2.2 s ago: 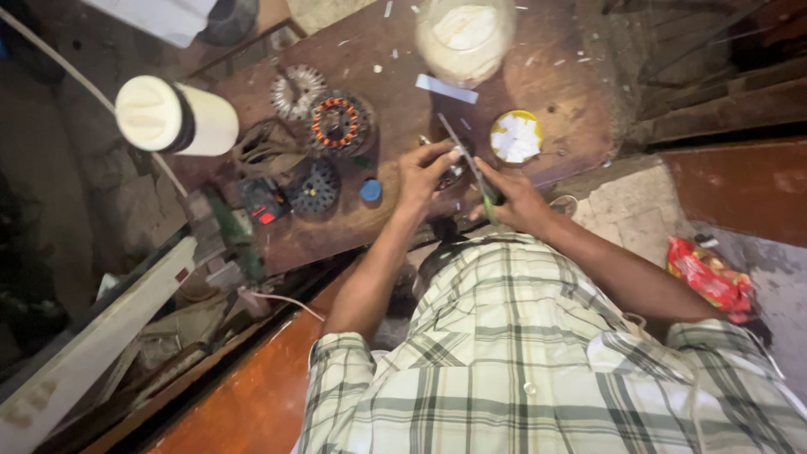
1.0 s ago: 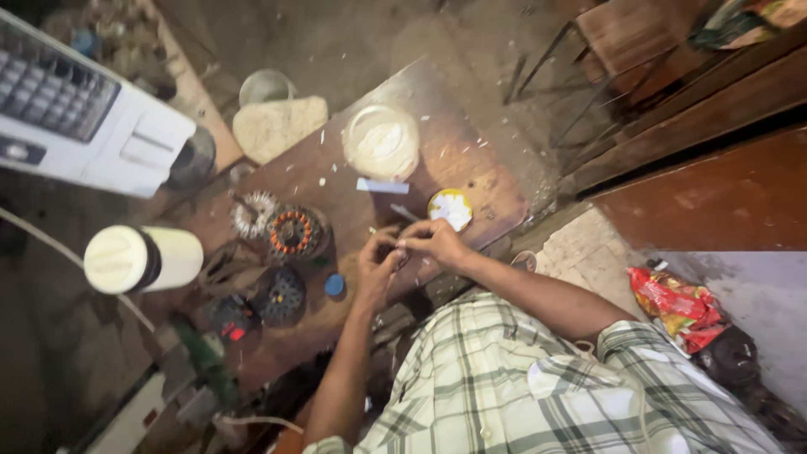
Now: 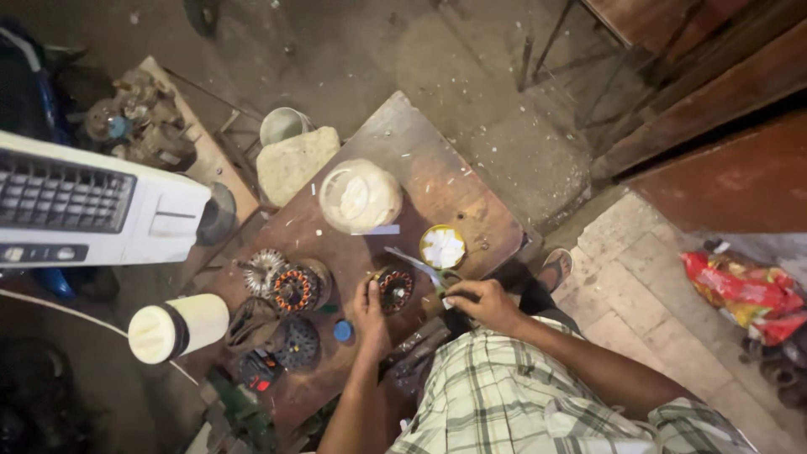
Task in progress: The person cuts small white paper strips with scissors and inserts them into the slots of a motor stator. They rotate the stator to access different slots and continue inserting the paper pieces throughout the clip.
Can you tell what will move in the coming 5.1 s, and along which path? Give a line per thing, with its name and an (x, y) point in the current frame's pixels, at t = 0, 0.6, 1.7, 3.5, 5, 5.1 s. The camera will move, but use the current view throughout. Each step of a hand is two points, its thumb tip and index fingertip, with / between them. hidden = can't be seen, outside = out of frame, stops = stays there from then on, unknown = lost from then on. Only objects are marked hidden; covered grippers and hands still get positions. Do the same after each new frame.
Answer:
small copper-wound stator: (392, 289) (390, 287) (379, 303) (393, 290) (387, 297) (387, 299)
left hand: (372, 282)/(377, 275) (370, 282)/(375, 275) (388, 277)/(393, 265) (382, 286)/(379, 278) stops
right hand: (451, 301)/(449, 292) (447, 294)/(446, 286) (387, 282)/(388, 278) unknown

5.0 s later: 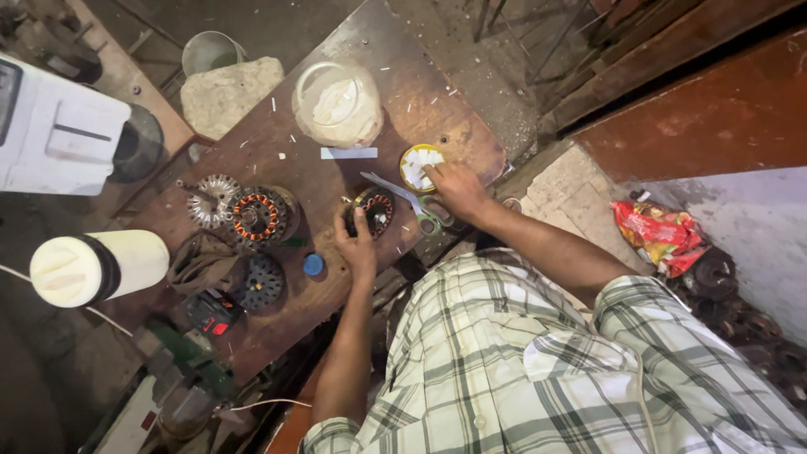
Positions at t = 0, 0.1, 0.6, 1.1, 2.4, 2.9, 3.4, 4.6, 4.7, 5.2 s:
green-handled scissors: (411, 198) (411, 198) (411, 198) (410, 191) (402, 194) (365, 203) stops
small white paper piece: hidden (433, 159) (395, 193) (363, 198) (368, 208) (364, 209) (367, 200) hidden hidden hidden
left hand: (359, 211)/(352, 205) (361, 209)/(353, 203) (398, 196)/(382, 175) (361, 200)/(359, 191) (365, 212)/(363, 201) (359, 208)/(355, 200) (361, 207)/(368, 200) (365, 208)/(368, 194) (365, 207)/(367, 194) (368, 207)/(359, 199)
right hand: (435, 191)/(430, 171) (438, 178)/(433, 159) (414, 188)/(398, 170) (435, 215)/(423, 180) (416, 219)/(409, 199) (377, 223)/(365, 209) (374, 205)/(374, 198) (371, 222)/(365, 215) (373, 224)/(363, 217) (414, 161)/(413, 153)

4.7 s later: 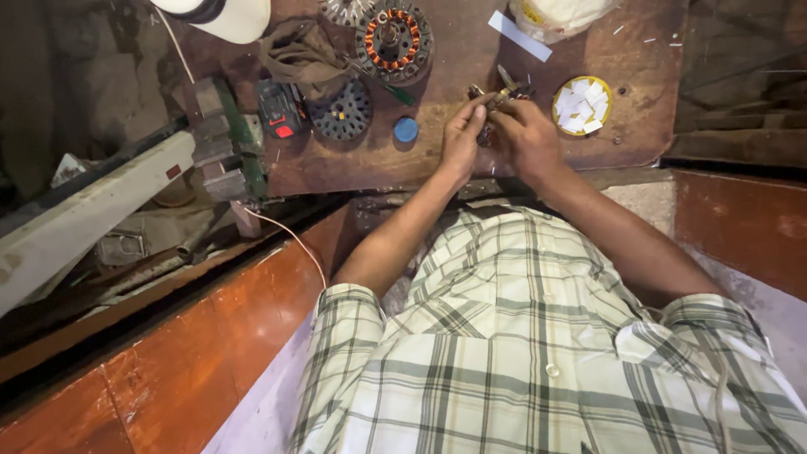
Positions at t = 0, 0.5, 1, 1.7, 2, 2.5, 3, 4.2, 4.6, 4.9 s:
green-handled scissors: (509, 82) (509, 82) (509, 82) (538, 121) (544, 125) (544, 121) (541, 123) (525, 85) stops
small white paper piece: hidden hidden hidden (511, 93) (510, 92) (508, 93) (510, 94) (512, 120) (500, 110) hidden
left hand: (484, 109)/(494, 98) (494, 111)/(487, 97) (502, 104)/(498, 91) (509, 96)/(512, 86) (507, 96)/(508, 85) (504, 98)/(505, 89) (504, 100)/(506, 91) (493, 124)/(489, 106) (479, 108)/(482, 101) (475, 107)/(488, 99)
right hand: (496, 129)/(495, 114) (574, 95)/(580, 87) (565, 126)/(567, 109) (535, 158)/(548, 127) (522, 182)/(537, 121) (513, 178)/(534, 112) (518, 175)/(531, 115) (523, 120)/(523, 121) (504, 121)/(508, 113) (500, 106)/(504, 102)

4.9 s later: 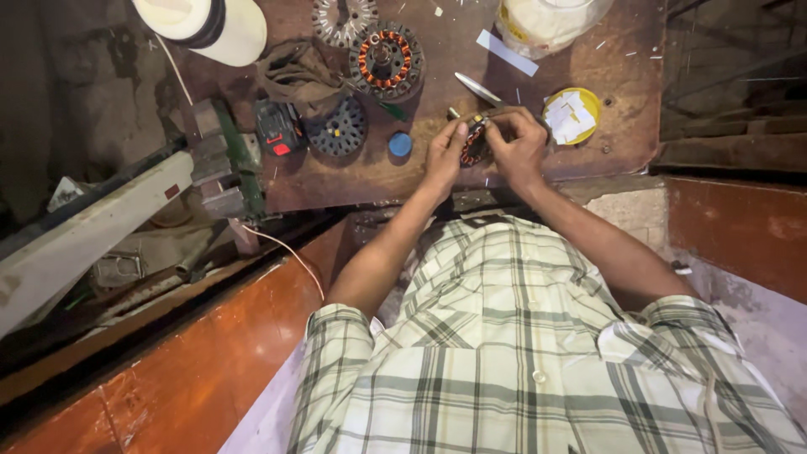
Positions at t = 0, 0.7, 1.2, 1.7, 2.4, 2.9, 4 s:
green-handled scissors: (497, 102) (497, 102) (497, 102) (497, 102) (515, 113) (514, 138) (508, 94)
small copper-wound stator: (475, 141) (486, 137) (482, 132) (498, 130) (483, 144) stops
small white paper piece: hidden hidden hidden (501, 115) (484, 104) (491, 108) (488, 121)
left hand: (464, 124)/(476, 116) (479, 130)/(469, 120) (469, 127)/(461, 116) (495, 116)/(495, 109) (480, 107)/(483, 93) (485, 113)/(485, 102) (483, 121)/(483, 115)
right hand: (488, 123)/(491, 119) (545, 109)/(550, 99) (560, 99)/(568, 91) (549, 117)/(549, 109) (517, 146)/(526, 117) (500, 183)/(510, 122) (495, 122)/(488, 116)

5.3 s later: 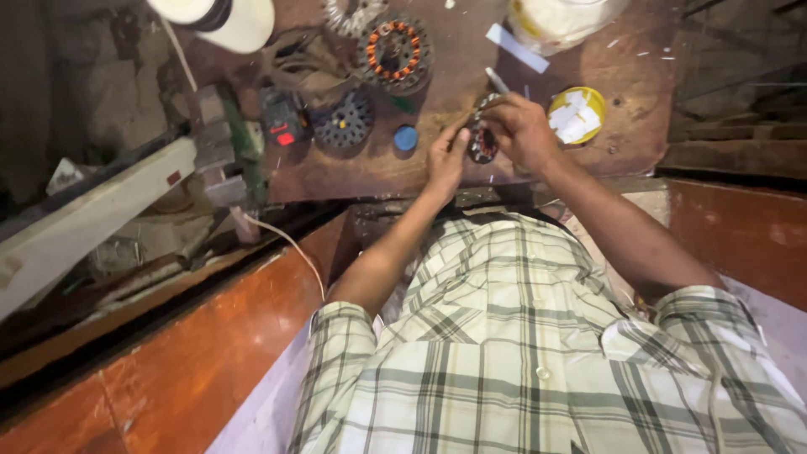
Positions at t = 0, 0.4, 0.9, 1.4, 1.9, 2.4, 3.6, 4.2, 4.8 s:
green-handled scissors: (504, 91) (504, 91) (504, 91) (504, 91) (504, 91) (504, 91) (528, 115) (520, 141) (535, 106)
small copper-wound stator: (483, 132) (478, 133) (495, 119) (476, 132) (477, 129) (488, 126) (489, 136) stops
small white paper piece: hidden (485, 111) (489, 133) hidden hidden hidden hidden hidden hidden
left hand: (466, 132)/(470, 117) (471, 133)/(466, 112) (483, 135)/(483, 127) (467, 121)/(474, 113) (466, 117)/(472, 107) (477, 118)/(467, 108) (489, 109)/(490, 97) (487, 116)/(490, 106) (498, 116)/(504, 104)
right hand: (487, 125)/(484, 115) (493, 112)/(495, 104) (497, 134)/(492, 131) (484, 121)/(488, 117) (485, 124)/(485, 109) (566, 118)/(570, 105) (527, 158)/(536, 127) (504, 190)/(513, 126) (513, 147)/(521, 118)

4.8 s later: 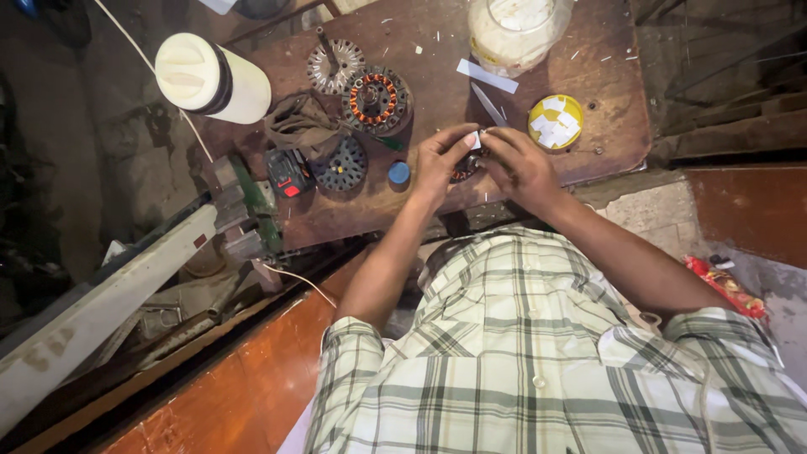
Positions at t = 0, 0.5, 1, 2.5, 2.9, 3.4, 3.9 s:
small white paper piece: hidden hidden hidden hidden (499, 142) (495, 136) (476, 128)
left hand: (471, 140)/(475, 128) (468, 139)/(476, 129) (456, 149)/(460, 138) (470, 140)/(464, 132) (494, 150)/(485, 124) (490, 136)/(488, 125) (476, 134)/(478, 122)
right hand: (488, 167)/(489, 141) (484, 145)/(485, 135) (466, 160)/(464, 153) (554, 131)/(557, 119) (524, 142)/(517, 127) (509, 137)/(506, 126) (542, 142)/(547, 118)

